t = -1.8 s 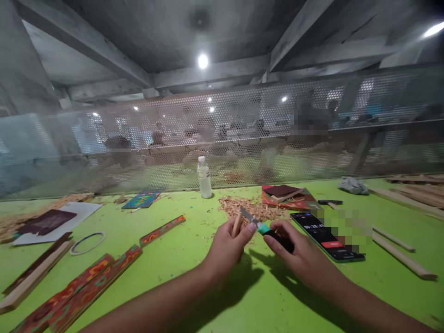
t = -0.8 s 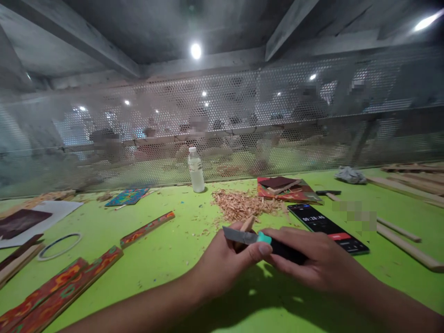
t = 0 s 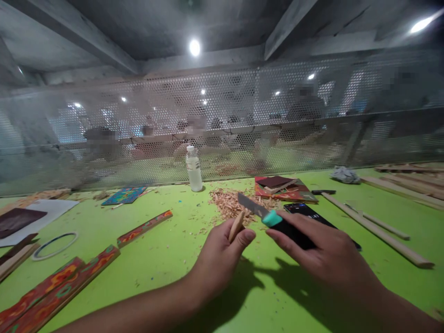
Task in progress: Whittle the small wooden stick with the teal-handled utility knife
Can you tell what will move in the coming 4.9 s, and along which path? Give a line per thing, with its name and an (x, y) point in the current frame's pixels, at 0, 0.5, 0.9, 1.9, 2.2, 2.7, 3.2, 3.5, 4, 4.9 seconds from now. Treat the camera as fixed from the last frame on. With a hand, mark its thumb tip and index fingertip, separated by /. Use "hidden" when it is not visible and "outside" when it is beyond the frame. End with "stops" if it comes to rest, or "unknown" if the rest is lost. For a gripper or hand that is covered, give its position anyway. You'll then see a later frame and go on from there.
teal and black utility knife: (274, 220) (264, 241) (264, 238) (263, 240) (265, 235) (263, 244) (263, 240) (263, 239) (273, 224) (265, 235)
small wooden stick: (234, 232) (234, 241) (234, 240) (234, 239) (234, 236) (234, 242) (235, 239) (235, 239) (235, 235) (232, 238)
left hand: (255, 229)/(245, 244) (264, 241)/(260, 238) (261, 235)/(254, 246) (259, 237)/(256, 246) (256, 230)/(253, 244) (257, 233)/(256, 237) (254, 235)/(258, 230) (256, 230)/(253, 247) (254, 229)/(247, 243) (254, 229)/(243, 247)
right hand: (271, 232)/(266, 219) (267, 253)/(258, 247) (267, 248)/(257, 235) (269, 252)/(255, 234) (268, 245)/(258, 232) (265, 253)/(254, 245) (267, 253)/(255, 237) (265, 251)/(256, 238) (270, 237)/(263, 227) (264, 246)/(257, 234)

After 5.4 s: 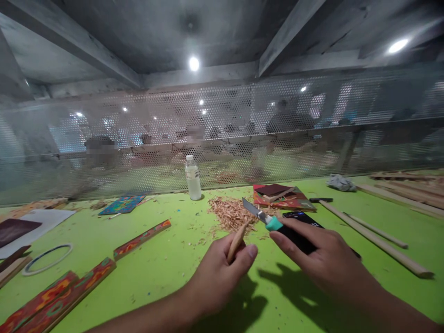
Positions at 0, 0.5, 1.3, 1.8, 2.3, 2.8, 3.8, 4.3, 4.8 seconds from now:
teal and black utility knife: (275, 225) (266, 247) (274, 224) (273, 226) (273, 229) (270, 242) (272, 248) (268, 252) (275, 237)
small wooden stick: (233, 250) (232, 251) (221, 258) (221, 264) (234, 269) (236, 264) (238, 266) (238, 263) (238, 261)
left hand: (257, 245)/(241, 261) (260, 250)/(246, 264) (228, 216)/(231, 253) (221, 220)/(237, 258) (254, 241)/(240, 265) (256, 246)/(246, 267) (262, 253)/(259, 269) (267, 248)/(267, 269) (261, 246)/(255, 270)
right hand: (273, 234)/(268, 228) (268, 257)/(260, 251) (270, 230)/(265, 229) (269, 232)/(265, 232) (269, 236)/(264, 236) (270, 256)/(260, 242) (274, 260)/(264, 245) (276, 268)/(262, 245) (274, 250)/(265, 235)

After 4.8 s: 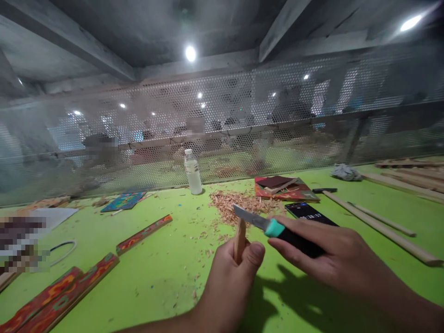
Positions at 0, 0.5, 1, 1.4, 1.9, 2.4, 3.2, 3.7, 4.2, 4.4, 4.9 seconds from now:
teal and black utility knife: (276, 229) (271, 244) (278, 219) (277, 222) (269, 242) (270, 239) (271, 238) (273, 236) (274, 239) (272, 236) (274, 240)
left hand: (262, 238)/(256, 263) (262, 239)/(263, 256) (272, 245)/(251, 271) (263, 235)/(242, 259) (261, 237)/(246, 265) (261, 233)/(246, 265) (266, 239)/(247, 265) (269, 241)/(251, 267) (270, 243)/(252, 270) (265, 238)/(249, 272) (272, 247)/(252, 270)
right hand: (276, 242)/(266, 227) (273, 258)/(260, 239) (276, 228)/(271, 218) (274, 231)/(270, 226) (270, 249)/(261, 244) (273, 249)/(262, 227) (277, 251)/(264, 229) (277, 247)/(266, 233) (278, 252)/(265, 233) (277, 249)/(265, 227) (277, 250)/(264, 238)

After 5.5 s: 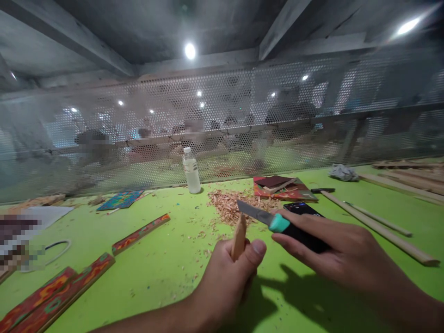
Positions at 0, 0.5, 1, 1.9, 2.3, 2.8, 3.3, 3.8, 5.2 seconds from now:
teal and black utility knife: (280, 224) (272, 242) (281, 220) (273, 233) (269, 242) (273, 241) (289, 203) (272, 243) hidden
left hand: (264, 240)/(251, 270) (269, 243)/(251, 271) (259, 236)/(248, 270) (260, 241)/(258, 265) (257, 242)/(260, 266) (261, 243)/(268, 254) (254, 245)/(266, 256) (253, 244)/(255, 235) (266, 261)/(257, 246)
right hand: (279, 239)/(270, 222) (278, 254)/(263, 235) (280, 234)/(275, 213) (275, 245)/(265, 232) (269, 251)/(260, 245) (271, 249)/(267, 248) (283, 213)/(280, 205) (274, 253)/(263, 244) unknown

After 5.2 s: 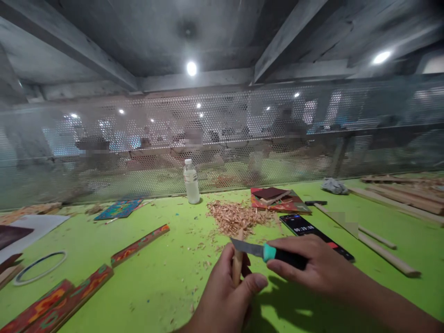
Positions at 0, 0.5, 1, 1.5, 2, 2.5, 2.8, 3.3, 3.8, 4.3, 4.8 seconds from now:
teal and black utility knife: hidden (266, 258) (271, 228) (258, 237) (262, 255) (261, 251) (259, 250) (270, 214) (264, 251) (267, 232) (264, 255)
small wooden stick: (237, 271) (235, 268) (237, 266) (228, 259) (232, 269) (231, 265) (230, 263) (229, 263) (233, 265) stops
left hand: (265, 271)/(256, 257) (252, 255)/(252, 250) (256, 257)/(252, 265) (254, 255)/(242, 260) (258, 256)/(257, 253) unknown

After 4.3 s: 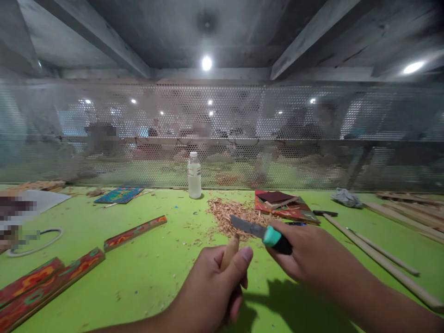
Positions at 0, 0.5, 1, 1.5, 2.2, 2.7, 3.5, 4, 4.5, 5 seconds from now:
teal and black utility knife: (270, 237) (264, 261) (271, 236) (265, 262) (268, 253) (261, 263) (263, 263) (270, 238) (265, 263) (271, 235)
left hand: (249, 249)/(242, 283) (260, 258)/(244, 282) (251, 246)/(237, 278) (259, 258)/(249, 282) (258, 259)/(248, 279) (254, 257)/(253, 279) (257, 257)/(254, 273) (252, 255)/(247, 278) (254, 258)/(257, 273) (243, 250)/(248, 277)
right hand: (271, 245)/(274, 250) (277, 271)/(273, 271) (274, 247)/(275, 252) (278, 274)/(274, 275) (278, 263)/(281, 270) (274, 278)/(267, 277) (274, 277)/(274, 283) (275, 248)/(277, 253) (275, 276)/(274, 280) (276, 245)/(283, 255)

